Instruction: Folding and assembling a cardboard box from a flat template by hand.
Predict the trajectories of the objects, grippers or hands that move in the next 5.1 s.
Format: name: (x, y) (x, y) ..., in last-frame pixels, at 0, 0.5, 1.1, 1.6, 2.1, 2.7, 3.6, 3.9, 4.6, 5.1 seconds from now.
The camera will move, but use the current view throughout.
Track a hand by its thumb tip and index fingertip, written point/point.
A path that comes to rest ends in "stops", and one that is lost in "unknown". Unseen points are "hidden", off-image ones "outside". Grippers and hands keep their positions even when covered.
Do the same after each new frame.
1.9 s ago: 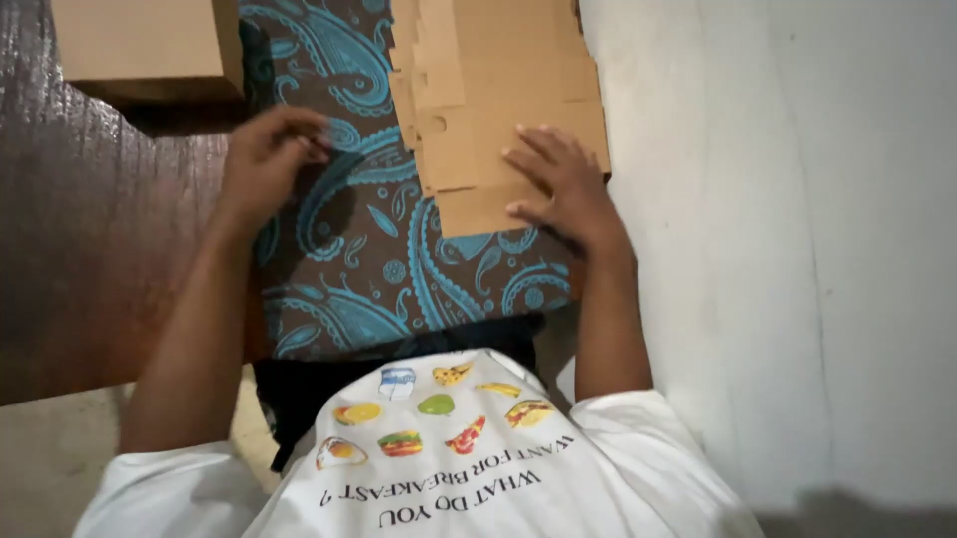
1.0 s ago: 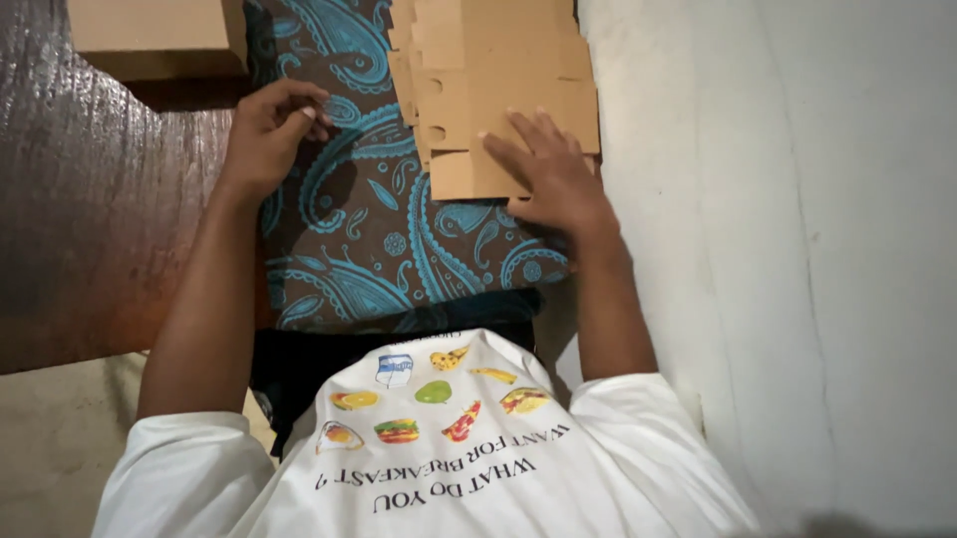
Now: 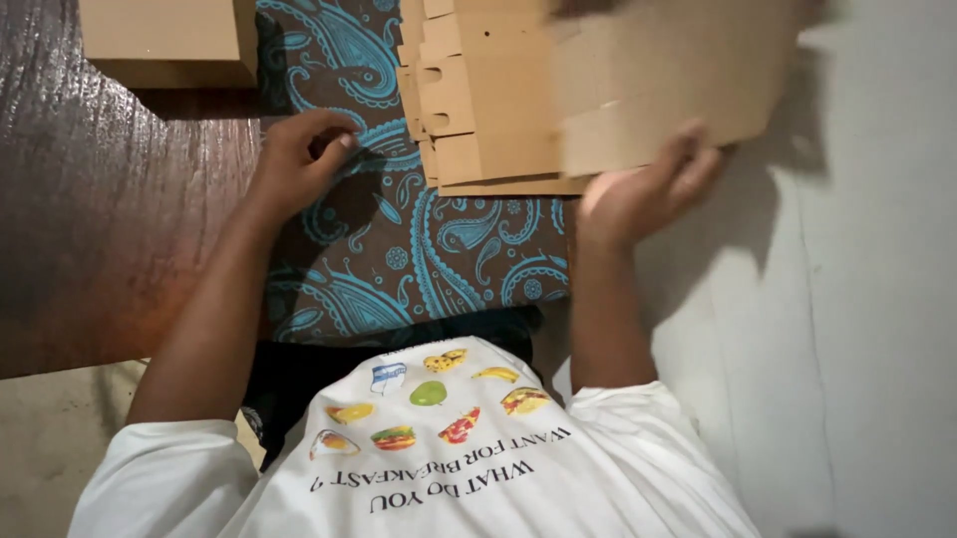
brown cardboard box template: (673, 75) (409, 121) (397, 107) (387, 102) (407, 141) (419, 193) (428, 168) (418, 135) (411, 99) (412, 127)
left hand: (348, 138)/(358, 128) (348, 135)/(344, 96) (333, 43)/(319, 18) (312, 41)/outside (335, 59)/(338, 29) (356, 69)/(348, 64) (327, 36)/(325, 59) (357, 64)/(345, 92) (339, 56)/(362, 72) (366, 81)/(357, 80)
right hand: (694, 136)/(699, 124) (447, 255)/(478, 228) (465, 41)/outside outside (483, 6)/outside (450, 46)/(450, 54) (436, 63)/(461, 76) (455, 43)/(477, 52) (456, 40)/(468, 56) (450, 53)/(460, 67)

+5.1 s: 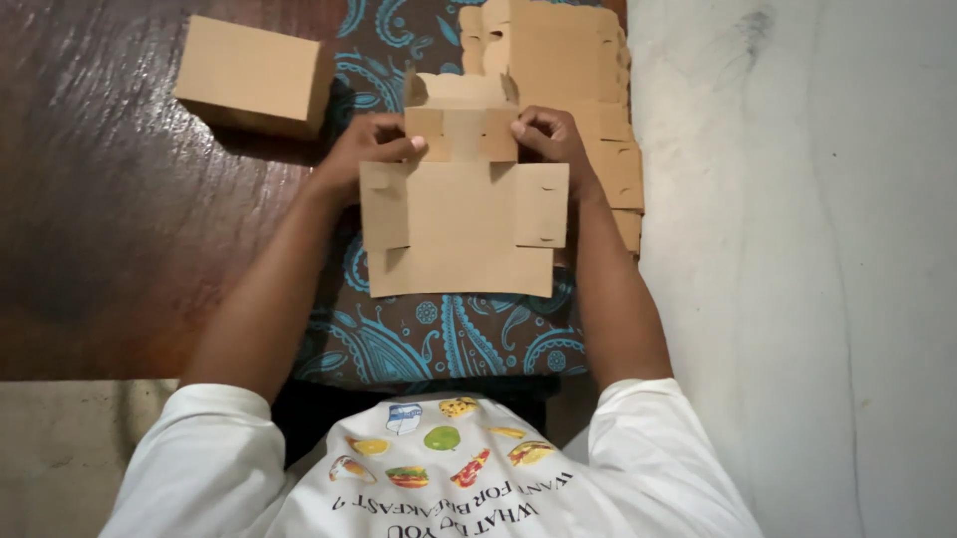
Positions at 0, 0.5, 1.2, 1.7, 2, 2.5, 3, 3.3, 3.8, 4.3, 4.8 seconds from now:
brown cardboard box template: (462, 187) (469, 166) (465, 133) (467, 110) (484, 93) (470, 79) (469, 64) (458, 63) (459, 79) stops
left hand: (428, 144)/(419, 142) (420, 119)/(427, 141) (434, 142)/(430, 144) (439, 143)/(438, 145) (416, 136)/(440, 129) (440, 149)/(447, 129) (435, 146)/(423, 109) (415, 121)/(413, 115) (414, 140)/(420, 115) (424, 144)/(426, 108) (422, 134)/(423, 105)
right hand: (509, 125)/(516, 138) (512, 123)/(524, 140) (515, 121)/(520, 136) (512, 113)/(524, 138) (523, 110)/(530, 130) (501, 138)/(520, 149) (508, 132)/(508, 113) (499, 131)/(495, 121) (499, 127)/(498, 107) (499, 135)/(506, 88) (499, 130)/(499, 102)

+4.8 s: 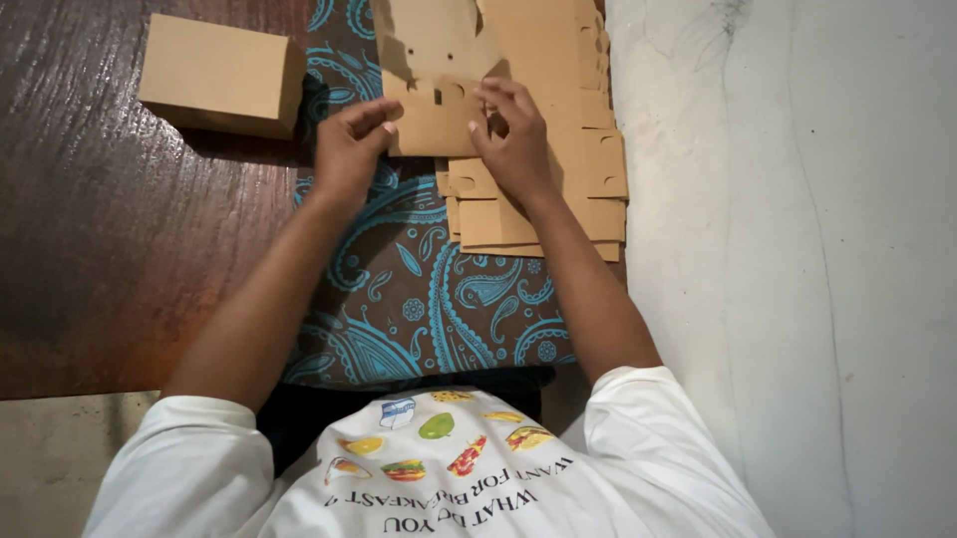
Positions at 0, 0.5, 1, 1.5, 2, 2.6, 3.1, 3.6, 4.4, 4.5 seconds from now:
left hand: (396, 130)/(396, 99) (376, 137)/(390, 91) (374, 122)/(379, 79) (373, 131)/(396, 91) (393, 126)/(371, 98) (387, 122)/(385, 111) (386, 111)/(373, 102) (397, 130)/(385, 140) (395, 117)/(382, 121) (397, 119)/(379, 97)
right hand: (475, 122)/(473, 93) (476, 122)/(472, 102) (482, 125)/(468, 102) (476, 115)/(471, 100) (485, 136)/(461, 118) (480, 136)/(455, 123) (496, 143)/(469, 117) (474, 120)/(479, 124) (486, 121)/(474, 72) (489, 125)/(475, 73)

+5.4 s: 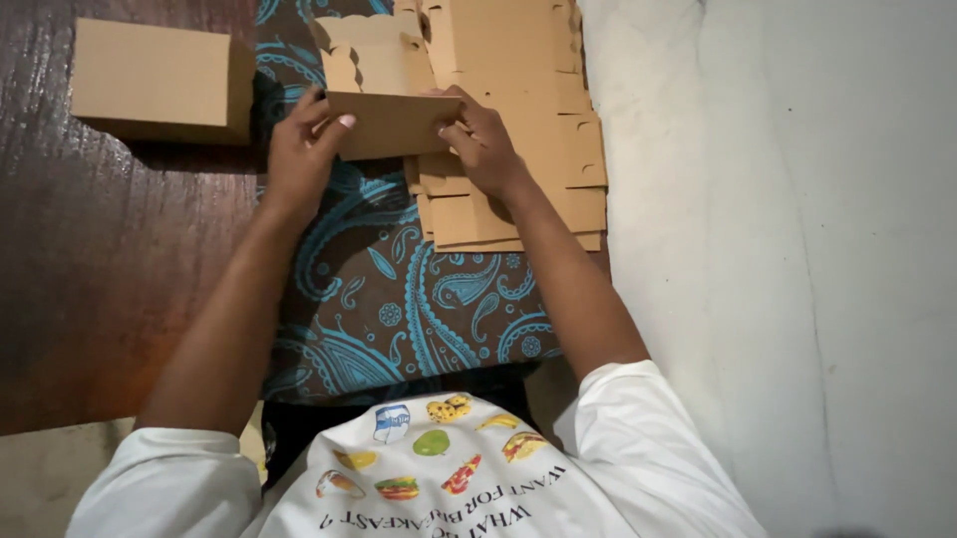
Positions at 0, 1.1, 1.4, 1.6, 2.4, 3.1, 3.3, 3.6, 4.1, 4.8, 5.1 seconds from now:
brown cardboard box template: (381, 93) (388, 71) (381, 67) (381, 72) (397, 133) (405, 152) (406, 157) (401, 158) (400, 157) (417, 127) (436, 128)
left hand: (352, 120)/(351, 93) (341, 117)/(334, 99) (341, 112)/(325, 89) (340, 118)/(319, 97) (356, 124)/(325, 63) (364, 137)/(362, 85) (366, 138)/(352, 93) (360, 131)/(353, 102) (357, 128)/(350, 93) (381, 149)/(369, 94) (396, 159)/(387, 115)
right hand: (444, 122)/(423, 102) (435, 117)/(440, 123) (430, 114)/(447, 94) (428, 124)/(449, 74) (437, 130)/(436, 64) (450, 107)/(446, 83) (459, 121)/(433, 107) (459, 118)/(433, 117) (436, 126)/(427, 88) (455, 104)/(461, 94) (475, 98)/(479, 80)

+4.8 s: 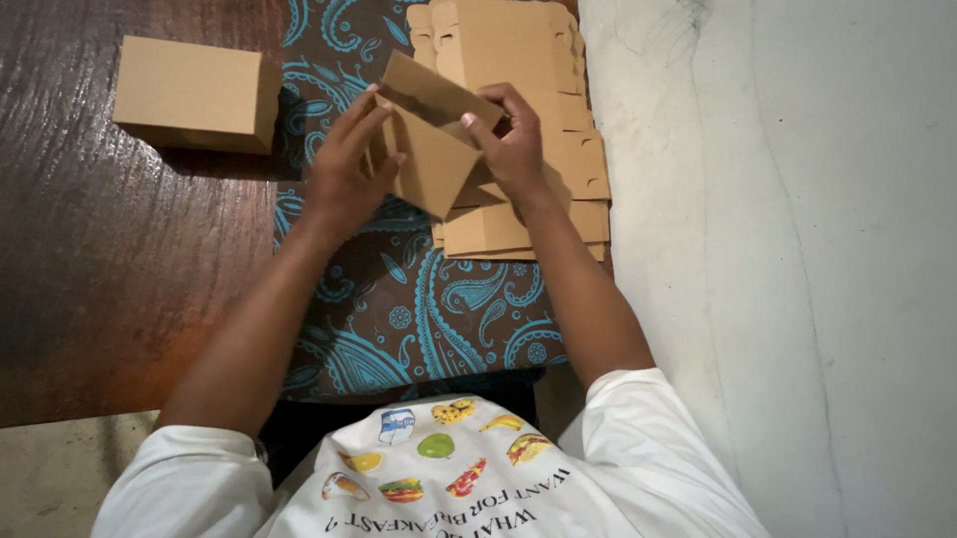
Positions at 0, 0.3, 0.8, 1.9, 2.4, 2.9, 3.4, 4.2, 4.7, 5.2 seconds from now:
brown cardboard box template: (431, 138) (449, 138) (461, 152) (456, 157) (458, 155) (459, 154) (461, 156) (458, 148) (447, 119) (443, 112)
left hand: (396, 157)/(388, 106) (410, 167)/(404, 124) (406, 195)/(437, 158) (423, 206)/(438, 181) (445, 238)/(437, 158) (449, 237)/(439, 151) (445, 241)/(437, 149) (412, 186)/(421, 152) (397, 145)/(390, 119) (372, 150)/(325, 88)
right hand: (467, 116)/(473, 107) (487, 111)/(490, 94) (517, 113)/(496, 96) (486, 160)/(443, 131) (441, 166)/(440, 139) (439, 156)/(444, 108) (429, 147)/(415, 113) (473, 166)/(467, 106) (488, 127)/(508, 85) (508, 122)/(544, 71)

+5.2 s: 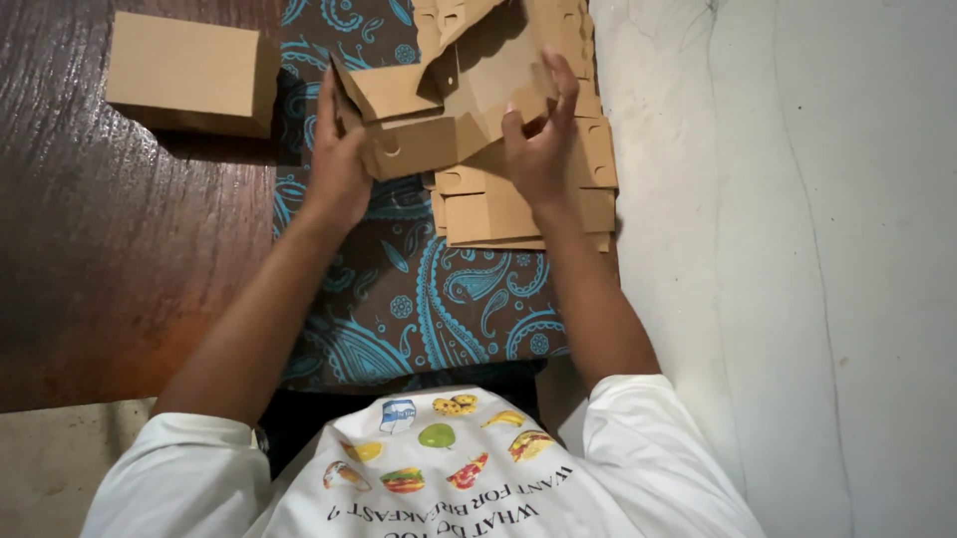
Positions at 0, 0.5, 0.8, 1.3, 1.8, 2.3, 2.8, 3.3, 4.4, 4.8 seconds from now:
brown cardboard box template: (446, 97) (447, 95) (446, 94) (459, 97) (455, 97) (455, 97) (437, 86) (482, 150) (438, 237) (432, 228)
left hand: (372, 136)/(324, 71) (348, 139)/(333, 70) (345, 139)/(337, 67) (339, 144)/(337, 74) (328, 138)/(328, 63) (343, 133)/(342, 67) (338, 132)/(370, 88) (296, 129)/(299, 178) (406, 150)/(427, 135) (451, 124)/(454, 93)
right hand: (512, 108)/(552, 55) (568, 80)/(566, 81) (563, 81)/(569, 59) (607, 69)/(567, 54) (561, 93)/(602, 33) (579, 89)/(625, 26) (565, 83)/(591, 40) (507, 134)/(526, 56) (484, 141)/(483, 131) (481, 125)/(474, 111)

